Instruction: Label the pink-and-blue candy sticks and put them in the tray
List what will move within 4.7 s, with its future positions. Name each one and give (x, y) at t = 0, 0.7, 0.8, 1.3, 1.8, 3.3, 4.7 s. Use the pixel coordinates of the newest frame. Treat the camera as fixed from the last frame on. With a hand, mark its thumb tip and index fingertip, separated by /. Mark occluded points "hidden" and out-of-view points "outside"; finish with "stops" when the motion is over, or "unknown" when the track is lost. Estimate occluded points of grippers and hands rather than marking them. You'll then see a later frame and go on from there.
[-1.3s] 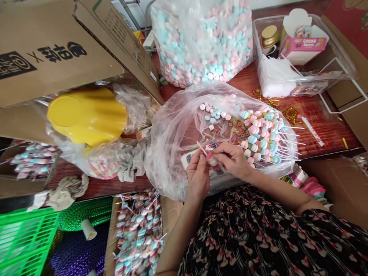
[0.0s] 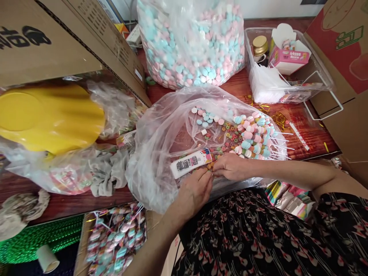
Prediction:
pink-and-blue candy stick: (208, 172) (198, 172) (199, 171) (215, 172) (213, 175) (216, 171) hidden
clear printed candy wrapper: hidden (197, 175) (199, 174) (215, 176) (212, 178) (215, 173) hidden
gold twist tie: hidden (216, 137) (217, 139) (224, 148) (219, 162) (218, 162) (225, 195)
left hand: (212, 179)/(215, 178) (200, 162)/(202, 163) (202, 159)/(205, 159) (219, 163)/(218, 162) (218, 166)/(218, 165) (222, 164)/(222, 170) (232, 204)/(226, 207)
right hand: (214, 174)/(219, 176) (218, 134)/(216, 138) (216, 135)/(214, 139) (222, 156)/(220, 156) (227, 160)/(229, 163) (224, 162)/(221, 166) (231, 196)/(230, 197)

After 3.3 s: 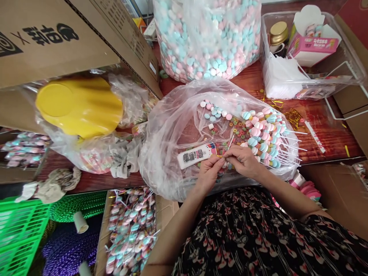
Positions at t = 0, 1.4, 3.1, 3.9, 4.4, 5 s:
pink-and-blue candy stick: (219, 166) hidden (210, 164) hidden hidden hidden
gold twist tie: (221, 156) (225, 190) (203, 147) hidden hidden hidden
left hand: (225, 159)/(226, 165) (231, 199)/(225, 202) (206, 154)/(209, 142) unknown
right hand: (227, 157)/(224, 162) (231, 191)/(230, 192) (208, 152)/(211, 155) (269, 137)/(266, 138) (294, 121)/(295, 105) (295, 113)/(288, 112)

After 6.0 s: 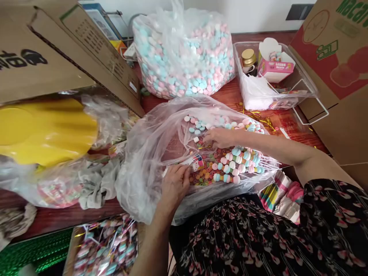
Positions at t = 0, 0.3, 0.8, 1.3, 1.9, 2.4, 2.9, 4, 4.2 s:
pink-and-blue candy stick: hidden hidden hidden hidden hidden hidden (246, 137) (236, 141) (238, 144)
clear printed candy wrapper: (185, 166) (189, 163) (191, 160) (190, 162) (186, 167) (191, 165) (186, 168) (190, 167) (190, 167)
bunch of gold twist ties: (206, 144) hidden hidden hidden (214, 144) (216, 139) stops
right hand: (213, 143)/(203, 145) (231, 117)/(227, 119) unknown

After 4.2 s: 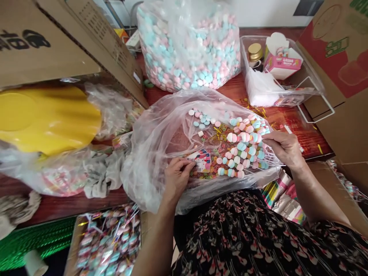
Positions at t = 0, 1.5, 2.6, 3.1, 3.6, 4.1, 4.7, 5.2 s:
pink-and-blue candy stick: (244, 138) (219, 154) (218, 167) (216, 172) (207, 166) (203, 169) (199, 180) (192, 169)
clear printed candy wrapper: (197, 159) (196, 160) (205, 170) (211, 176) (205, 168) (203, 169) (199, 183) (191, 171)
left hand: (193, 163)/(193, 165) (195, 165)/(194, 168) (214, 179)/(207, 155) (218, 178)/(215, 154) (215, 177)/(209, 153) (207, 169)/(202, 172) (200, 171)/(208, 168) (192, 163)/(191, 165)
right hand: (264, 142)/(259, 139) (238, 152)/(233, 154) (234, 165)/(231, 167) (227, 172)/(225, 174) (219, 162)/(220, 163) (215, 166)/(217, 167) (220, 156)/(217, 162) (203, 167)/(199, 159)

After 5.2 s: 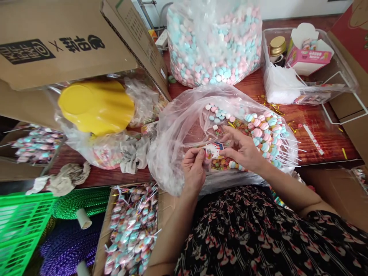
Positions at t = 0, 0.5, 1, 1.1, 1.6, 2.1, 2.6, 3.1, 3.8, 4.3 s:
pink-and-blue candy stick: (206, 156) (212, 157) (216, 174) (215, 178) (213, 181) (210, 159) (211, 155) (225, 154) (213, 156) (210, 155)
clear printed candy wrapper: (206, 157) (212, 158) (216, 175) (214, 179) (213, 182) (210, 161) (211, 157) (225, 155) (213, 158) (210, 156)
gold twist tie: hidden hidden hidden hidden hidden hidden (227, 121) (226, 136) (214, 142) (212, 144)
left hand: (206, 150)/(206, 153) (214, 158)/(219, 159) (221, 163)/(220, 167) (223, 167)/(221, 173) (226, 169)/(223, 179) (214, 154)/(215, 157) (214, 143)/(214, 144) (229, 144)/(231, 147) (220, 146)/(217, 149) (216, 148)/(216, 156)
right hand: (217, 155)/(213, 147) (218, 154)/(213, 157) (223, 161)/(213, 160) (226, 163)/(219, 165) (228, 166)/(225, 167) (222, 135)/(221, 137) (227, 121)/(230, 120) (227, 137)/(227, 140) (230, 137)/(228, 133) (215, 152)/(218, 151)

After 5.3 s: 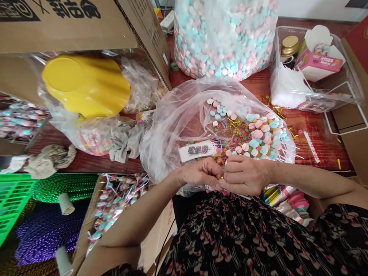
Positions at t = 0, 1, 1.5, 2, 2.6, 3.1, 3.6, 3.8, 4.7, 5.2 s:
pink-and-blue candy stick: hidden (199, 144) (198, 153) hidden hidden hidden hidden hidden hidden hidden
pink-and-blue candy stick: hidden hidden hidden hidden hidden (268, 138) (241, 140) (232, 143) (230, 144) (228, 145)
clear printed candy wrapper: hidden (199, 144) (198, 153) hidden hidden hidden hidden hidden hidden hidden
clear printed candy wrapper: (200, 150) (200, 150) (200, 150) (200, 150) (205, 143) (208, 145) (205, 145) stops
left hand: (225, 190)/(221, 195) (205, 134)/(204, 121) (206, 154)/(210, 150) (161, 180)/(158, 170) (204, 147)/(204, 148) stops
right hand: (226, 189)/(228, 186) (209, 152)/(210, 156) (204, 155)/(208, 155) (211, 181)/(206, 185) (287, 140)/(283, 140) (287, 148)/(284, 150) (266, 147)/(264, 149) (254, 146)/(252, 149) (252, 147)/(250, 150) (249, 147)/(249, 150)

